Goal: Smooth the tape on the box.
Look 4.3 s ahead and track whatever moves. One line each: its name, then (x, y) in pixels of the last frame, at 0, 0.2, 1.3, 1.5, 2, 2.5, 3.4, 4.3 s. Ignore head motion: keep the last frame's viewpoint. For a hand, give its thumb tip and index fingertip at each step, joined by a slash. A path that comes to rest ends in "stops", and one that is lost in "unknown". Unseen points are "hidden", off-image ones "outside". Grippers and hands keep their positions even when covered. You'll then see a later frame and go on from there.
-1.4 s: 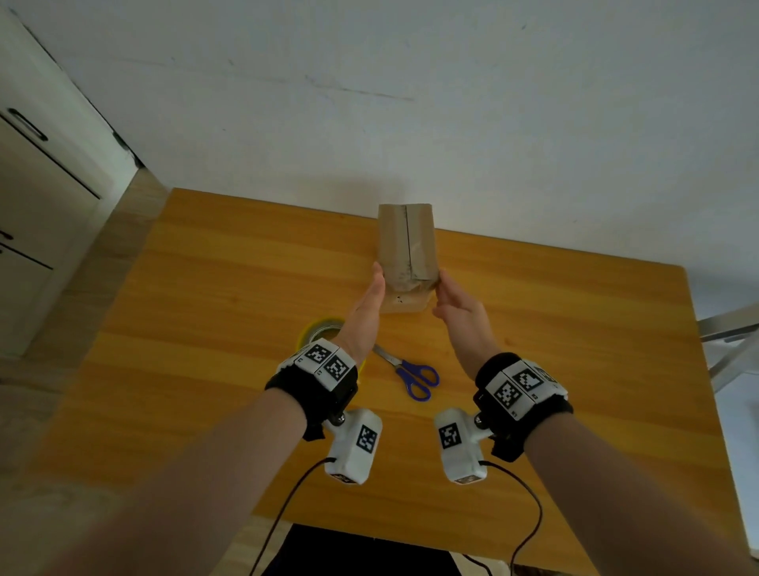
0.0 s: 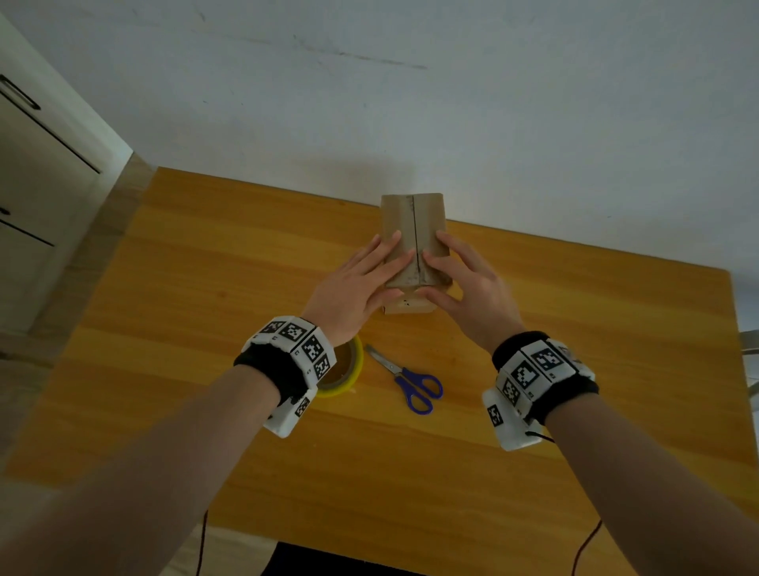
small brown cardboard box: (414, 252) (414, 252) (419, 254) (417, 253) (419, 252) (411, 266) (430, 311) (432, 306)
left hand: (402, 292)/(411, 246) (394, 290)/(409, 246) (378, 293)/(405, 250) (360, 280)/(380, 209) (394, 272)/(395, 201) (394, 264)/(382, 200) (364, 247)/(391, 269) (388, 289)/(383, 278)
right hand: (422, 290)/(426, 260) (442, 303)/(429, 252) (439, 319)/(458, 271) (441, 321)/(480, 270) (407, 292)/(462, 271) (424, 292)/(484, 277) (534, 295)/(481, 295) (487, 306)/(479, 310)

